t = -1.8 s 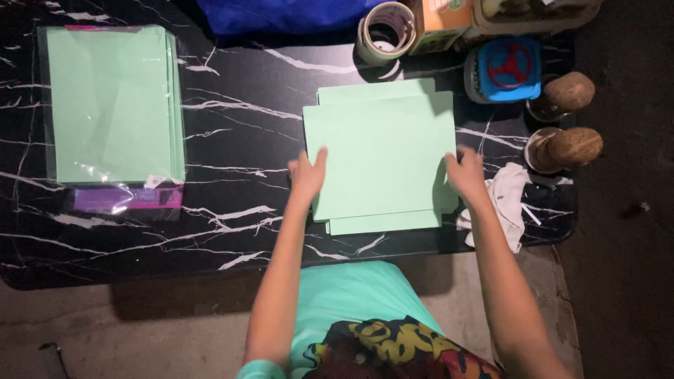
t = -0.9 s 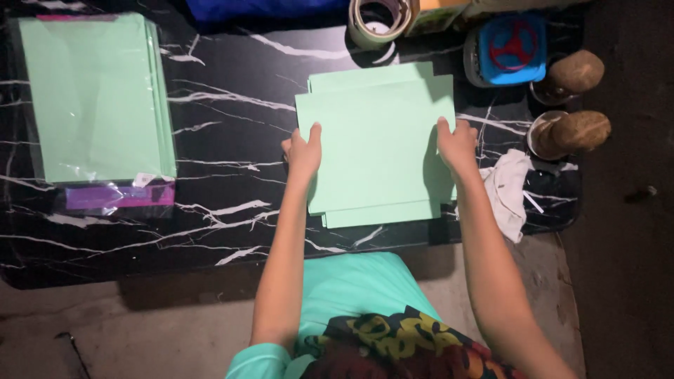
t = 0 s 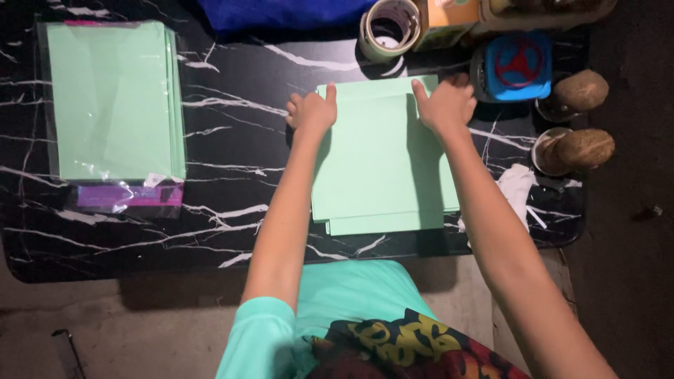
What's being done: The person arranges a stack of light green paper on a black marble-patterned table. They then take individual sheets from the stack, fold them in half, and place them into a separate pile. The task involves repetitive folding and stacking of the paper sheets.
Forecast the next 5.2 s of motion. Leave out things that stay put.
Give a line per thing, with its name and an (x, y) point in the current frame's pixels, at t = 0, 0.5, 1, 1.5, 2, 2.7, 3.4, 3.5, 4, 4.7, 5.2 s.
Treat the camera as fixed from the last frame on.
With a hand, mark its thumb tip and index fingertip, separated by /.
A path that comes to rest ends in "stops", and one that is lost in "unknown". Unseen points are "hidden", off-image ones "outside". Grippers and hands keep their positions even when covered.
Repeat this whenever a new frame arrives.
criss-crossed stack of green paper: (383, 155) (382, 159) (380, 170) (381, 153) (378, 158) (375, 163) (375, 158) (377, 151) (379, 148) (377, 145) (366, 142)
left hand: (331, 84)/(312, 97) (324, 80)/(313, 94) (294, 128)/(291, 132) (323, 149)/(297, 129) (374, 111)/(361, 83) (375, 127)/(369, 108) (319, 191)/(280, 154) (325, 231)/(287, 163) (326, 212)/(288, 164) (311, 176)/(275, 146) (307, 221)/(313, 231)
right hand: (414, 83)/(451, 80) (422, 78)/(436, 88) (453, 153)/(471, 138) (443, 158)/(461, 137) (366, 248)/(365, 207) (362, 250)/(361, 207) (438, 175)/(461, 151) (448, 157)/(469, 132) (449, 116)/(461, 105) (448, 140)/(464, 136) (425, 204)/(434, 210)

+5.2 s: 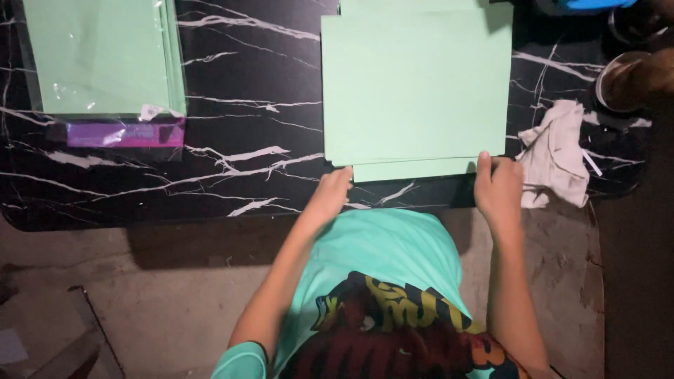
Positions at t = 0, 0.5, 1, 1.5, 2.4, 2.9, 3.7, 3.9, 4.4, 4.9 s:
criss-crossed stack of green paper: (416, 84) (415, 83) (409, 84) (411, 90) (417, 105) (413, 99) (418, 103) (420, 102) (421, 91) (417, 92)
left hand: (348, 168)/(351, 181) (355, 170)/(352, 184) (355, 191)/(344, 174) (360, 205)/(335, 191) (432, 7)/(413, 12) (422, 11)/(411, 20) (429, 8)/(415, 20) (431, 7)/(419, 19) (327, 69)/(308, 57) (351, 88)/(329, 72)
right hand: (482, 156)/(488, 164) (472, 157)/(484, 167) (456, 177)/(484, 160) (461, 180)/(482, 171) (436, 191)/(420, 195) (429, 184)/(413, 193) (429, 192)/(412, 196) (430, 192)/(414, 197) (519, 84)/(526, 75) (492, 74)/(504, 62)

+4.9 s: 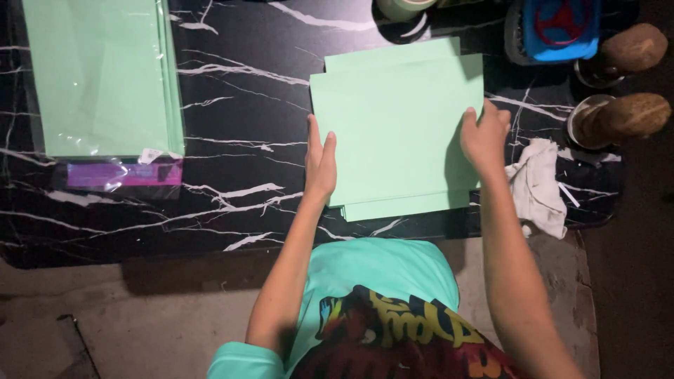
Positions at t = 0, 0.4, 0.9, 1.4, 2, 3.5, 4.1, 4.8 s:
criss-crossed stack of green paper: (398, 131) (400, 129) (396, 132) (399, 135) (399, 140) (355, 152) stops
clear plastic pack of green paper: (105, 82) (105, 82) (105, 82) (105, 82) (105, 82) (105, 82) (158, 82) (156, 81)
left hand: (331, 133)/(309, 115) (361, 159)/(322, 116) (374, 179)/(344, 137) (375, 180)/(346, 137) (329, 158)/(312, 133) (204, 172)/(206, 153) (159, 181)/(125, 150) (147, 166)/(132, 135)
right hand: (470, 111)/(482, 98) (433, 76)/(435, 61) (340, 70)/(346, 55) (353, 67)/(361, 57) (488, 164)/(488, 159) (415, 124)/(416, 113) (162, 199)/(155, 169) (197, 185)/(201, 164)

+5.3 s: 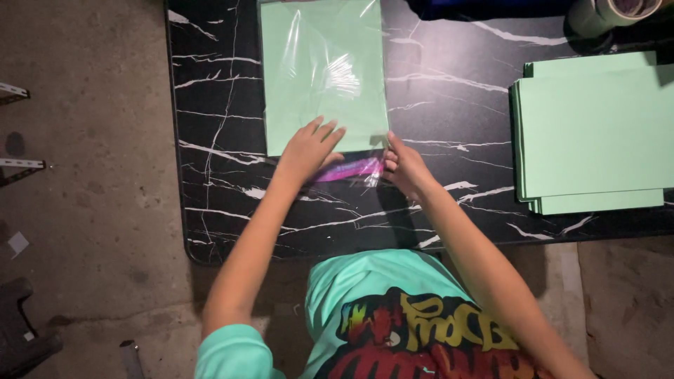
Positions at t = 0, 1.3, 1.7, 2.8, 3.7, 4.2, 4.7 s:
clear plastic pack of green paper: (324, 86) (311, 39) (311, 42) (325, 88) (327, 93) (323, 90) (322, 89)
light green paper sheet: hidden hidden hidden hidden (327, 99) (320, 168) (362, 128)
left hand: (332, 156)/(343, 129) (305, 108)/(304, 74) (302, 112)/(296, 88) (281, 142)/(272, 133) (306, 152)/(316, 152) (276, 225)/(288, 211) (206, 145)/(191, 131)
right hand: (389, 132)/(380, 147) (417, 143)/(402, 137) (428, 158)/(414, 151) (375, 150)/(386, 126) (402, 157)/(406, 143) (396, 185)/(403, 161) (424, 191)/(421, 198)

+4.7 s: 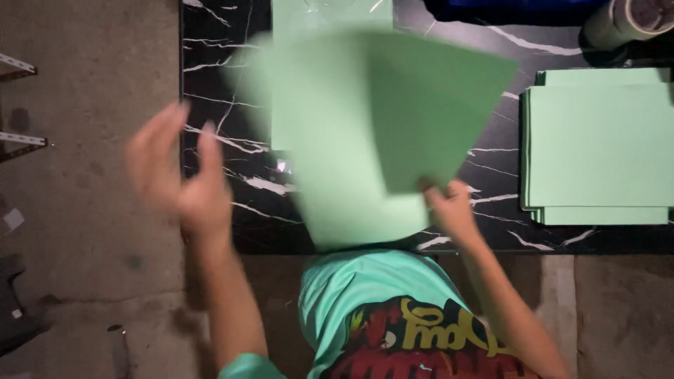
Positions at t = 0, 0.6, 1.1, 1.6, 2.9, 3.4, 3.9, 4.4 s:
light green paper sheet: (369, 121) (452, 152) (455, 150) (452, 154) (485, 215) hidden hidden hidden
light green paper sheet: hidden (329, 76) (326, 97) (432, 262) (498, 127) (435, 161) (437, 165) (467, 221)
light green paper sheet: hidden hidden hidden hidden hidden (322, 77) (357, 143) (432, 179)
left hand: (211, 131)/(195, 116) (313, 149)/(316, 137) (308, 170)/(309, 165) (426, 219)/(414, 218) (299, 173)/(297, 155) (303, 154)/(306, 151) (337, 213)/(334, 199) (457, 93)/(444, 82)
right hand: (426, 189)/(423, 195) (481, 189)/(487, 189) (485, 189)/(488, 191) (484, 194)/(511, 165) (509, 168)/(525, 140) (469, 183)/(470, 174) (471, 186)/(471, 175) (476, 176)/(468, 170)

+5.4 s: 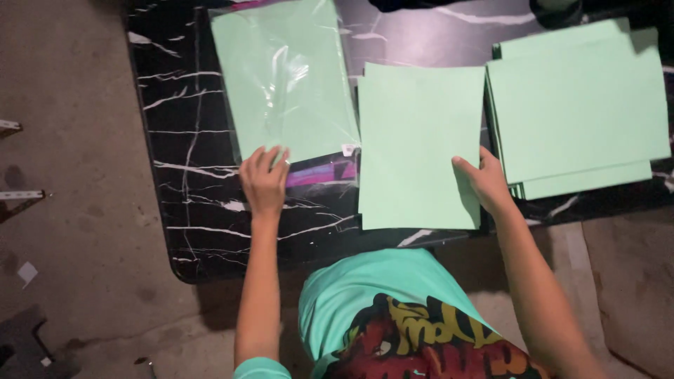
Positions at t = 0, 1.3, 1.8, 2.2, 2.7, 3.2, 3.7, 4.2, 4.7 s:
light green paper sheet: (421, 147) (461, 79) hidden hidden hidden hidden hidden hidden hidden
light green paper sheet: (284, 84) (420, 173) (425, 152) stops
light green paper sheet: hidden hidden hidden (291, 86) (306, 117) (333, 217) (312, 169) (298, 147) (281, 158)
left hand: (288, 165)/(284, 152) (427, 103)/(420, 102) (312, 122)/(306, 104) (281, 171)/(287, 153) (277, 185)/(275, 185) (265, 227)/(279, 200) (293, 104)/(281, 92) (268, 140)/(214, 126) (191, 164)/(189, 138)
right hand: (455, 159)/(461, 149) (483, 153)/(475, 149) (461, 161)/(469, 153) stops

